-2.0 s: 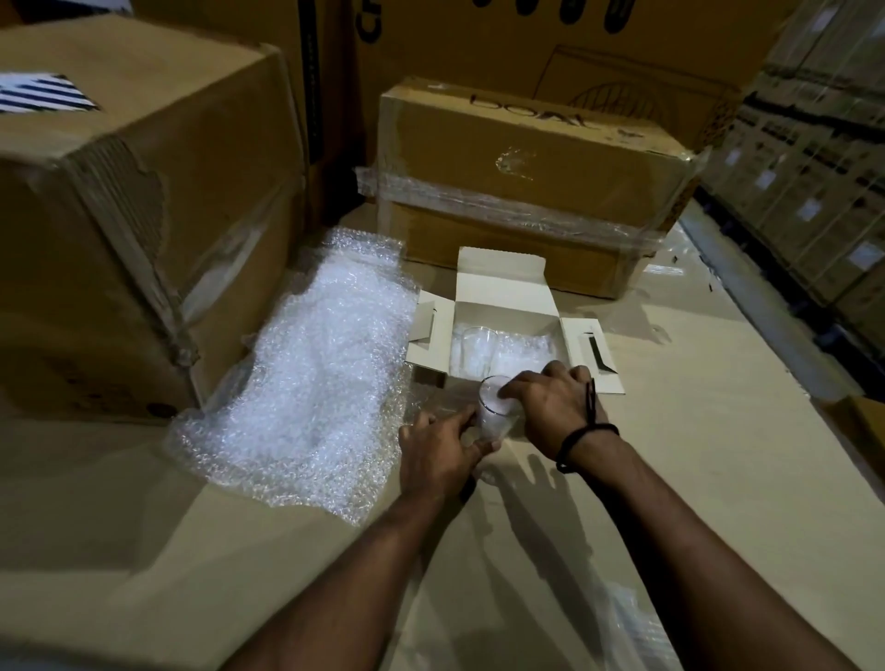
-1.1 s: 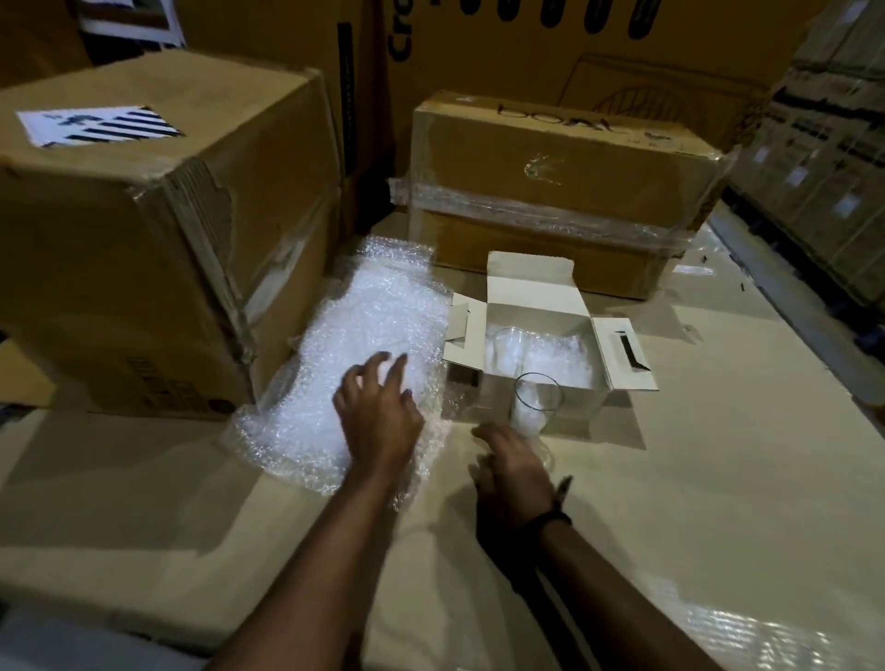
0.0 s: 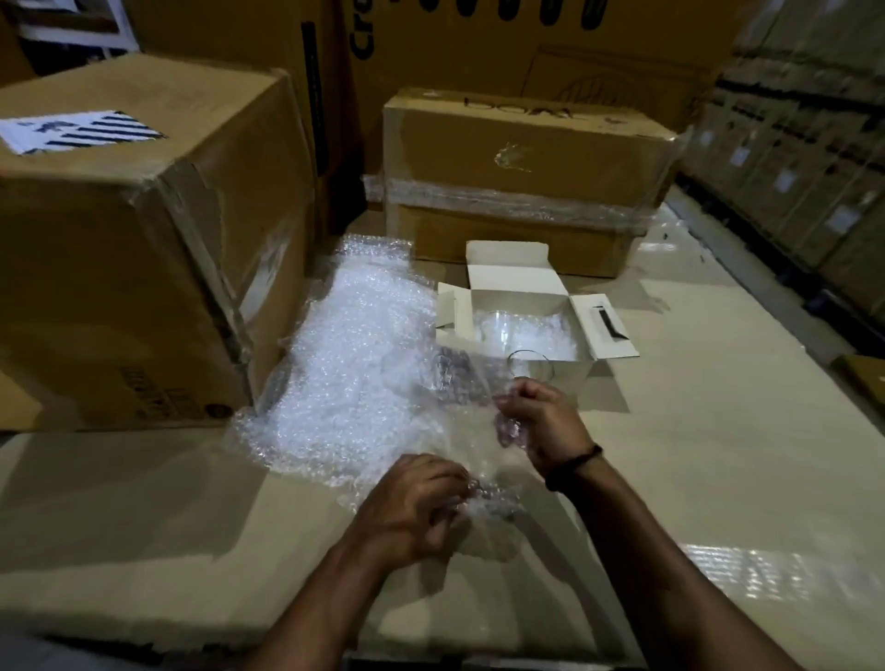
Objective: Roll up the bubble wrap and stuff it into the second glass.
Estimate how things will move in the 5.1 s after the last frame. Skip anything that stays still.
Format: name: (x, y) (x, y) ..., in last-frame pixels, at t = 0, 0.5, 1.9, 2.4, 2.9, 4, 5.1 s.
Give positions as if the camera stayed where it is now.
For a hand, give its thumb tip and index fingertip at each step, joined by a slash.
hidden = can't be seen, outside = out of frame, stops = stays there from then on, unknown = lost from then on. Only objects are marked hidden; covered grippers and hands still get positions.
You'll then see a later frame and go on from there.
bubble wrap wad: (520, 372) (520, 372) (520, 372) (520, 372) (520, 372) (526, 392) hidden
bubble wrap sheet: (463, 443) (706, 436) (645, 470) (642, 451) (599, 443) (618, 415) (525, 367)
left hand: (449, 507)/(470, 494) (645, 487)/(639, 457) (615, 475)/(587, 431) (600, 469)/(587, 437) (590, 467)/(586, 409) (539, 421)/(510, 389) (537, 405)/(514, 385)
right hand: (497, 408)/(501, 403) (739, 456)/(743, 443) (640, 490)/(649, 442) (676, 444)/(678, 441) (598, 488)/(594, 445) (617, 423)/(620, 418) (537, 370)/(507, 343)

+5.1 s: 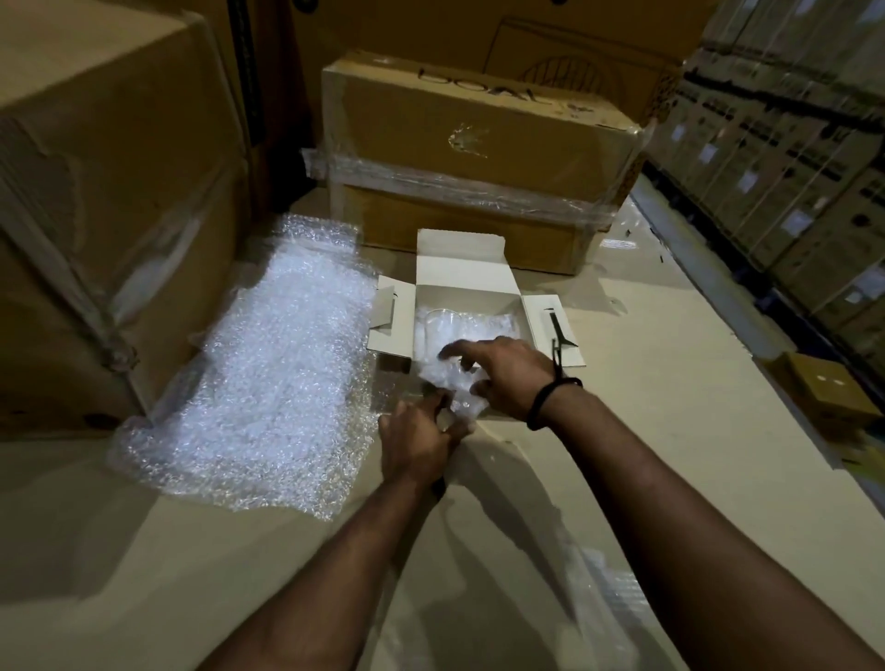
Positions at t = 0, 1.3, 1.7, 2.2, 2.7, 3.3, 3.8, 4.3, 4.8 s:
clear stemmed glass: (463, 401) (469, 397) (466, 398) (468, 394) (513, 312) (492, 351) (488, 349) (468, 349) (494, 349)
bubble wrap sheet: (456, 380) (471, 386) (468, 391) (467, 384) (509, 308) (489, 351) (485, 350) (467, 348) (495, 356)
left hand: (475, 416)/(454, 393) (470, 421)/(452, 389) (470, 418)/(453, 392) (470, 421)/(456, 403) (437, 419)/(420, 355) (428, 418)/(423, 352) (426, 419)/(423, 353) (400, 397)/(404, 355) (288, 397)/(295, 402)
right hand: (474, 381)/(443, 350) (502, 402)/(457, 379) (482, 390)/(448, 383) (452, 397)/(478, 350) (513, 337)/(512, 280) (485, 340)/(487, 331) (489, 346)/(494, 346) (460, 339)/(460, 327) (378, 427)/(391, 395)

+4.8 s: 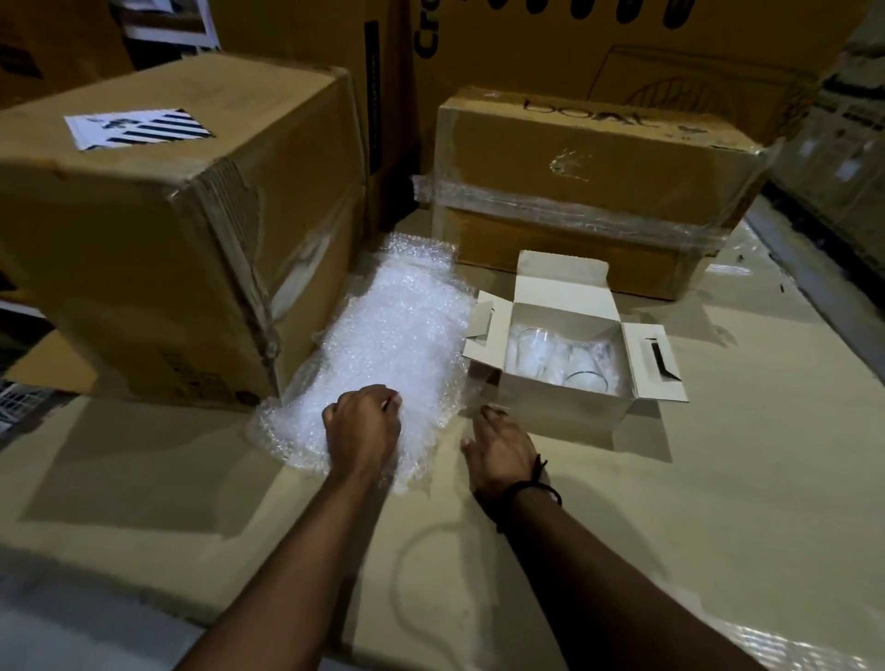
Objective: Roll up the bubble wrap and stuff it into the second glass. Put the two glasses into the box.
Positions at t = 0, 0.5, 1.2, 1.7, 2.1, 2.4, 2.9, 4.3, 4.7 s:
bubble wrap sheet: (387, 387) (397, 435) (546, 481) (730, 540) (746, 539) (755, 521) (772, 493) (735, 493) (746, 493)
left hand: (390, 395)/(395, 400) (400, 423)/(397, 428) (518, 488)/(512, 426) (662, 561)/(658, 505) (675, 551)/(669, 541) (700, 557)/(675, 551) (698, 462)/(677, 484) (703, 522)/(690, 466) (687, 506)/(669, 491)
right hand: (467, 432)/(479, 404) (437, 393)/(444, 395) (604, 442)/(609, 415) (821, 496)/(821, 483) (791, 510)/(800, 480) (742, 534)/(735, 477) (860, 568)/(802, 520) (735, 523)/(748, 477) (750, 576)/(756, 496)

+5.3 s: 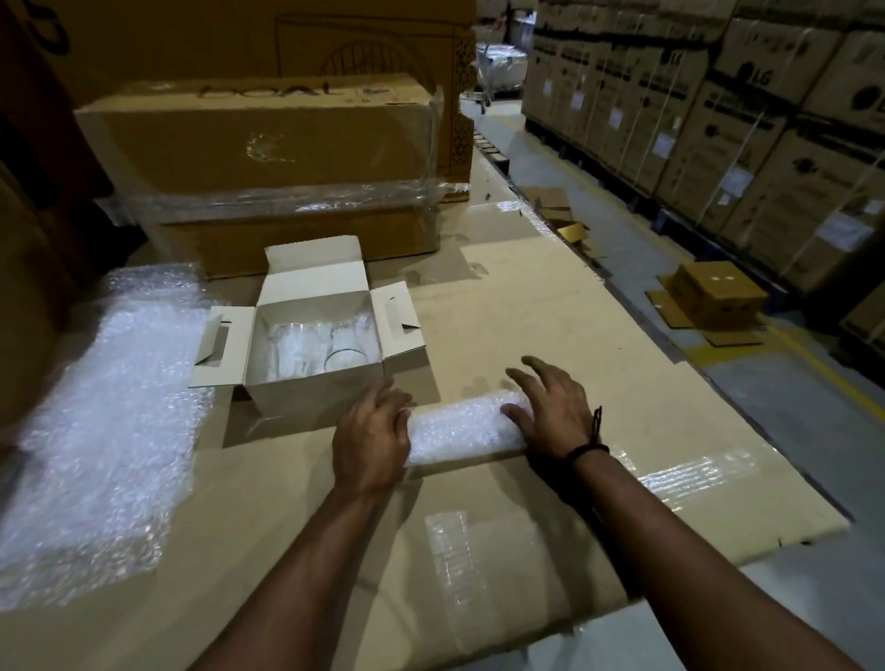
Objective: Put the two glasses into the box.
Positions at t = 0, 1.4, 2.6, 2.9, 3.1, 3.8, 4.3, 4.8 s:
bubble wrap sheet: (465, 429) (306, 302) (318, 320) (302, 321) (305, 324) (308, 327) (314, 324) (317, 326)
left hand: (399, 415)/(407, 399) (247, 320)/(237, 311) (275, 337)/(291, 316) (278, 338)/(287, 320) (272, 335)/(287, 312) (275, 333)/(290, 323) (272, 332)/(278, 320) (178, 387)/(187, 365)
right hand: (505, 409)/(509, 379) (351, 294)/(355, 278) (364, 317)/(351, 318) (337, 309)/(308, 315) (344, 311)/(316, 317) (346, 313)/(319, 323) (368, 327)/(367, 328) (289, 360)/(282, 354)

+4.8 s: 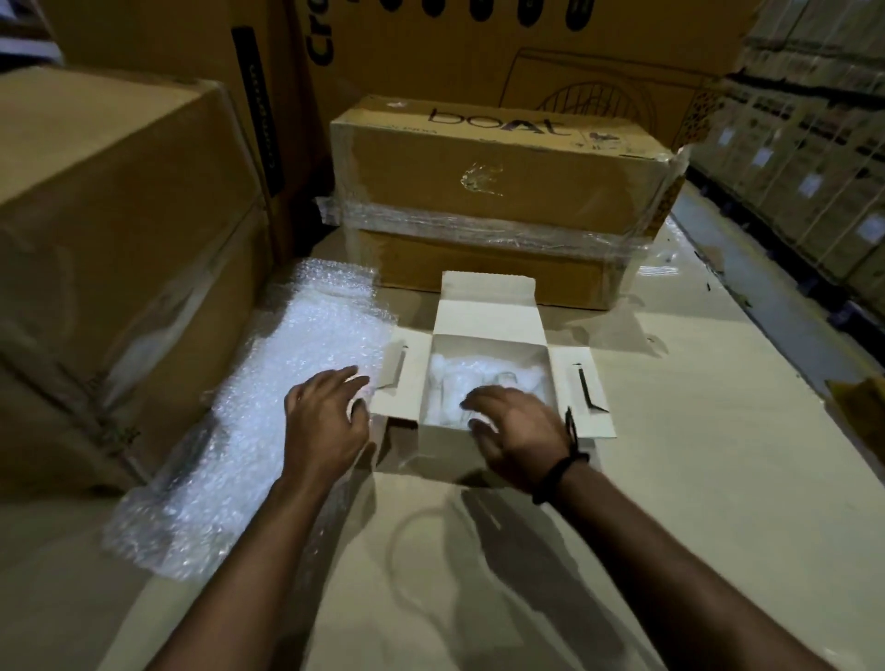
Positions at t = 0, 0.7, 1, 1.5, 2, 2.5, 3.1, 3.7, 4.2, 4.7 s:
bubble wrap sheet: (283, 429) (277, 458) (275, 459) (275, 485) (433, 562) (506, 590) (485, 583) (486, 606) (481, 568) (485, 559)
left hand: (358, 406)/(367, 382) (331, 426)/(323, 420) (269, 385)/(280, 388) (328, 526)/(331, 528) (378, 542)/(322, 476) (408, 529)/(407, 516) (405, 500)/(426, 499) (423, 535)/(400, 470) (415, 470)/(414, 454) (433, 489)/(427, 456)
right hand: (475, 416)/(464, 403) (371, 496)/(381, 467) (373, 496)/(379, 467) (342, 454)/(350, 459) (480, 508)/(468, 481) (571, 530)/(574, 511) (606, 568)/(563, 534) (556, 555)/(569, 510) (553, 545)/(560, 522) (542, 519)/(552, 532)

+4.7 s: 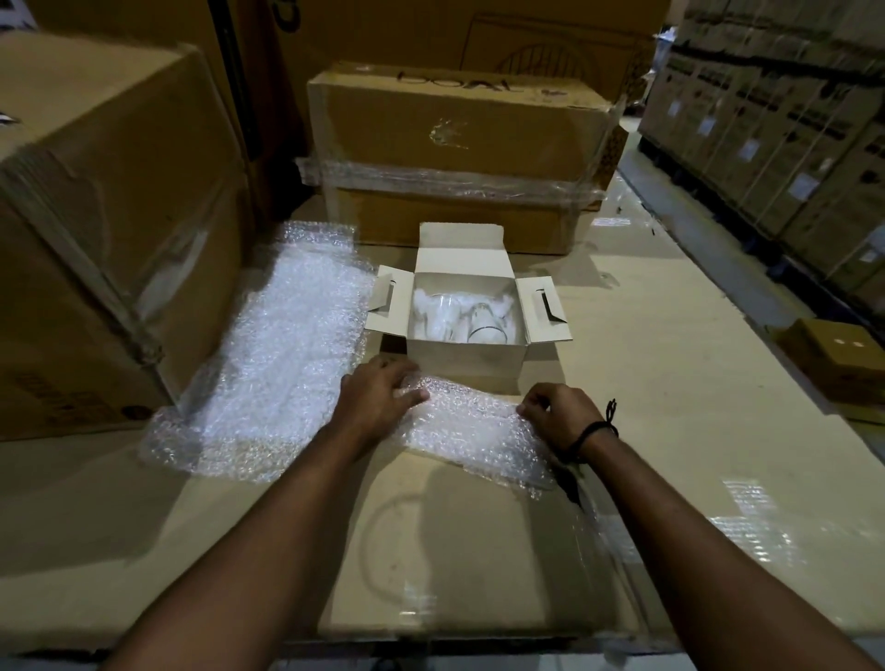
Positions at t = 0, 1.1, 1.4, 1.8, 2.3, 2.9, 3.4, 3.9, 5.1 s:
bubble wrap sheet: (473, 432) (459, 437) (465, 429) (464, 426) (471, 427) (484, 302) (473, 335) (485, 337) (471, 343)
left hand: (426, 392)/(418, 369) (403, 436)/(409, 430) (427, 441)/(413, 430) (436, 429)/(433, 428) (434, 431)/(436, 413) (440, 319)/(443, 303) (433, 330)/(445, 339) (449, 338)/(468, 336) (436, 334)/(411, 313)
right hand: (518, 407)/(526, 416) (508, 448)/(521, 443) (505, 446)/(502, 414) (514, 446)/(504, 425) (512, 431)/(499, 404) (537, 294)/(525, 286) (519, 335)/(504, 333) (540, 328)/(504, 333) (513, 337)/(528, 318)

